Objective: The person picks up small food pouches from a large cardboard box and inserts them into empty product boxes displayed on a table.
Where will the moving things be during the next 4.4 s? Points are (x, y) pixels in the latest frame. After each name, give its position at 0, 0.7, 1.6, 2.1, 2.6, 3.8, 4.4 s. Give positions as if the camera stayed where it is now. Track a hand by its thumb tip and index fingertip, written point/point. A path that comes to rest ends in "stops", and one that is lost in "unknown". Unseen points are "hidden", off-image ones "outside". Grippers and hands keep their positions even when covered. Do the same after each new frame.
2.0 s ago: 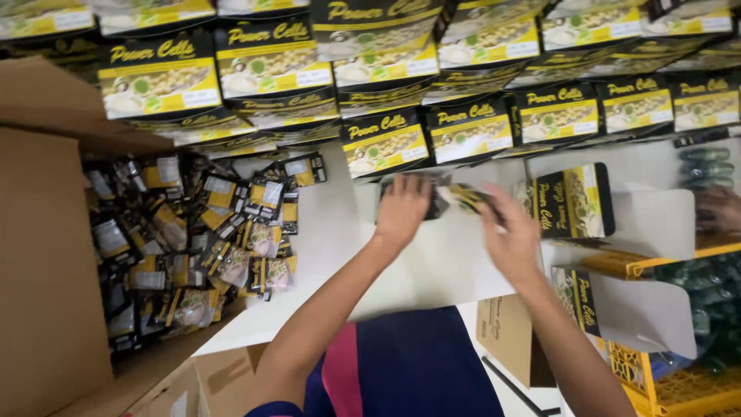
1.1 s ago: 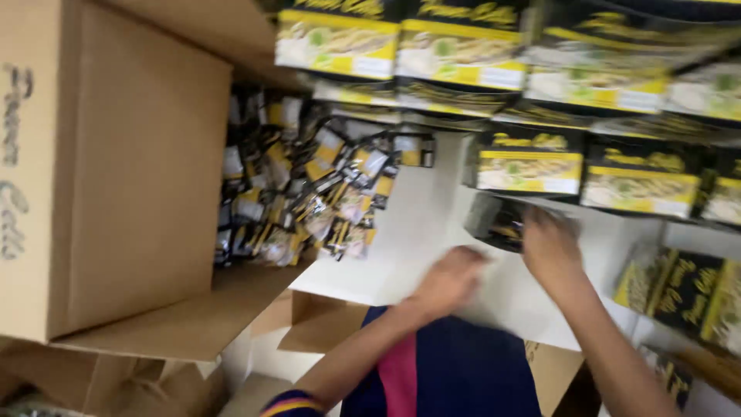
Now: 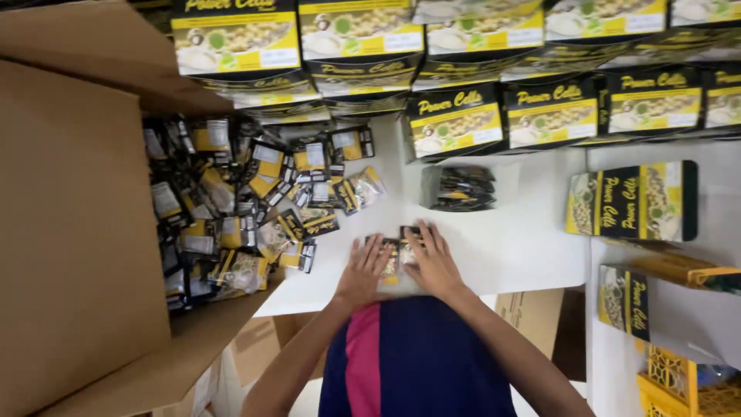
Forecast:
small black and yellow pouch: (386, 261) (470, 174) hidden hidden hidden hidden hidden
small black and yellow pouch: (415, 244) (535, 192) (459, 176) hidden hidden hidden hidden
small black and yellow pouch: (360, 190) (360, 190) (360, 190) (352, 190) (388, 232) (537, 198) hidden
small black and yellow pouch: hidden hidden hidden (310, 197) (339, 216) (470, 173) hidden
left hand: (393, 296)/(388, 245) (476, 197)/(476, 177) (472, 208)/(454, 176) (337, 211)/(323, 185) (342, 237)/(338, 225) (468, 206)/(475, 174) (454, 184)/(444, 165)
right hand: (405, 267)/(409, 230) (564, 200)/(567, 187) (460, 180)/(461, 175) (347, 219)/(348, 191) (381, 253)/(399, 220) (556, 218)/(557, 204) (475, 170)/(472, 166)

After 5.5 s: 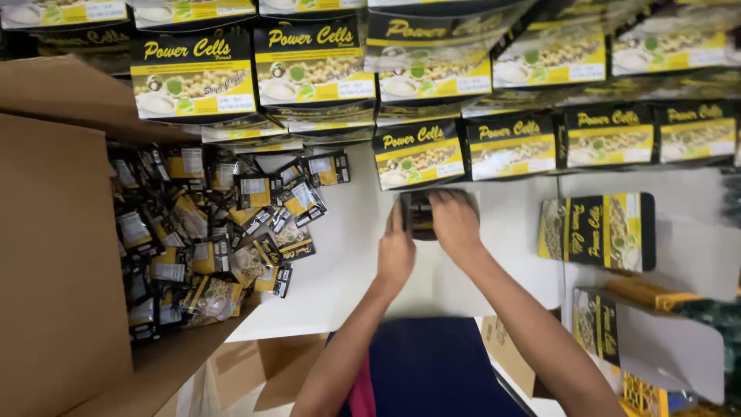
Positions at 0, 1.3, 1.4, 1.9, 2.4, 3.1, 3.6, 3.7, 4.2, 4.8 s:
black and yellow Power Cells box: (437, 215) (396, 263) (396, 263) (396, 263) (396, 263) (401, 267) (404, 292) (407, 291) (406, 289) (408, 280)
small black and yellow pouch: (293, 241) (303, 256) (320, 293) (389, 268) (395, 268) hidden hidden hidden hidden hidden
left hand: (410, 229)/(391, 198) (312, 280)/(309, 264) (323, 309)/(324, 293) (350, 308)/(332, 277) (344, 278)/(337, 257) (365, 272)/(380, 259) (373, 290)/(378, 282) (376, 288)/(379, 282) (380, 283)/(379, 272) (379, 281)/(379, 269)
right hand: (438, 208)/(433, 196) (379, 329)/(380, 304) (372, 345)/(373, 314) (400, 305)/(400, 281) (399, 306)/(407, 280) (420, 295)/(412, 260) (388, 311)/(414, 272) (380, 310)/(403, 269) (388, 299)/(402, 267) (384, 296)/(390, 263)

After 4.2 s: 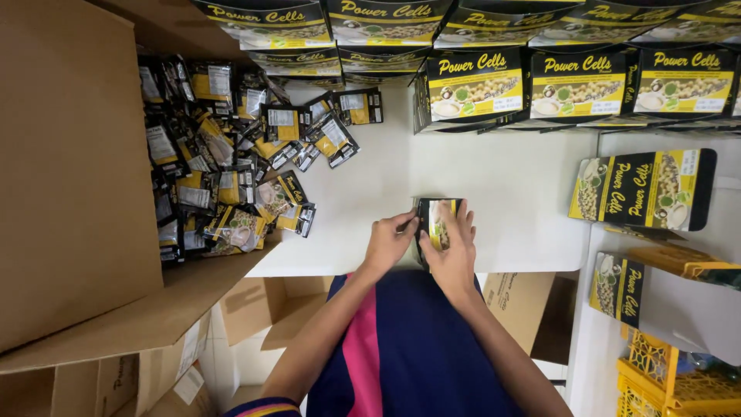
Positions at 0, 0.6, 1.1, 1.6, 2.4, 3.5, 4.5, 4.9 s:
black and yellow Power Cells box: (440, 231) (442, 222) (444, 221) (446, 223) (443, 221) (443, 207) (439, 183) (429, 179)
left hand: (416, 220)/(414, 210) (413, 219)/(414, 207) (415, 222)/(416, 208) (422, 237)/(420, 234) (423, 230)/(416, 223) (424, 220)/(422, 218) (415, 193)/(400, 170) (399, 190)/(392, 173)
right hand: (423, 236)/(445, 204) (419, 233)/(429, 200) (417, 232)/(425, 198) (429, 256)/(436, 226) (429, 253)/(435, 226) (423, 249)/(432, 217) (466, 222)/(459, 196) (434, 211)/(450, 188)

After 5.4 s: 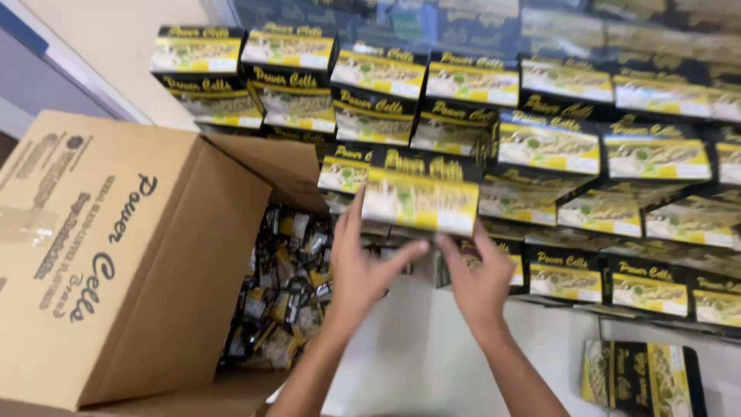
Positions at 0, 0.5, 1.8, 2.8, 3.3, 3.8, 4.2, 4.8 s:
black and yellow Power Cells box: (421, 195) (441, 189) stops
bunch of small black and yellow pouches: hidden hidden (327, 299) (315, 297) (383, 308) (396, 316) (396, 318) (393, 322)
left hand: (422, 248)/(363, 186) (438, 218)/(390, 183) (368, 344)/(351, 323) (312, 318)/(281, 316) (382, 352)/(365, 328) (392, 325)/(372, 293) (394, 321)/(389, 295) (392, 340)/(387, 310)
right hand: (441, 244)/(456, 222) (563, 402)/(570, 395) (568, 367)/(565, 359) (312, 288)/(318, 256) (399, 308)/(408, 290) (394, 295)/(405, 268) (400, 324)/(414, 295) (412, 374)/(413, 335)

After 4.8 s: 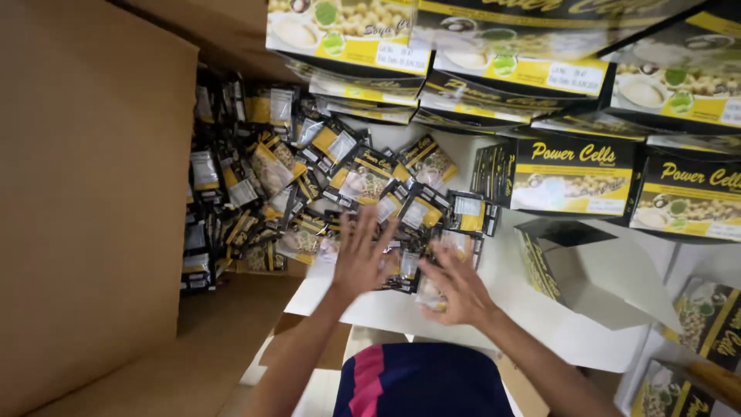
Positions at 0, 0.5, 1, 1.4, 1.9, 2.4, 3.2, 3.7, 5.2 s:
black and yellow Power Cells box: (573, 266) (573, 266) (573, 266) (573, 266) (573, 266) (573, 266) (593, 271) stops
bunch of small black and yellow pouches: (399, 220) (400, 214) (405, 202) stops
small black and yellow pouch: hidden (426, 283) (449, 297) (489, 300) (498, 296) (570, 347) (538, 300) (534, 294) (687, 321)
small black and yellow pouch: hidden hidden (470, 255) (452, 267) (459, 292) (552, 324) (461, 296) (481, 305) (594, 288)
left hand: (397, 250)/(392, 215) (398, 256)/(400, 227) (447, 281)/(451, 252) (445, 273)/(443, 267) (470, 321)/(475, 281) (533, 334)/(561, 314) (448, 325)/(473, 309) (484, 339)/(491, 303) (600, 318)/(609, 294)
right hand: (419, 289)/(425, 248) (430, 240)/(441, 211) (435, 322)/(448, 294) (492, 340)/(497, 324) (481, 304)/(509, 276) (589, 360)/(584, 349) (563, 301)/(591, 279) (531, 323)/(536, 309) (690, 345)/(698, 320)

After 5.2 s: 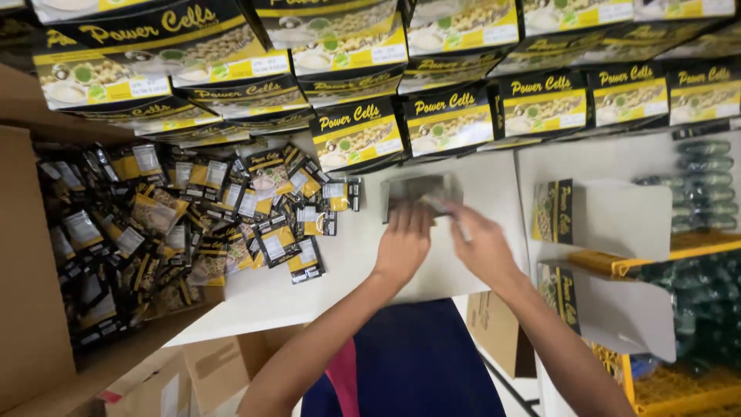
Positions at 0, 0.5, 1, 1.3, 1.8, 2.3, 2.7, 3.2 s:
black and yellow Power Cells box: (419, 197) (428, 207) (417, 207) (409, 208) (409, 208) (409, 208) (409, 208) (418, 194)
small black and yellow pouch: (340, 195) (340, 195) (340, 195) (344, 197) (396, 268) (396, 269) (440, 284) hidden
small black and yellow pouch: (316, 221) (316, 221) (316, 221) (317, 227) (343, 262) (341, 270) (375, 282) (402, 201)
left hand: (421, 233)/(420, 212) (416, 232)/(412, 212) (381, 265)/(383, 239) (318, 245)/(310, 223) (324, 261)/(320, 249) (338, 309)/(354, 263) (361, 304)/(378, 280) (420, 225)/(413, 204)
right hand: (452, 221)/(445, 201) (421, 230)/(423, 214) (411, 258)/(410, 232) (332, 229)/(314, 206) (397, 276)/(400, 265) (383, 290)/(385, 254) (439, 290)/(436, 279) (433, 218)/(424, 199)

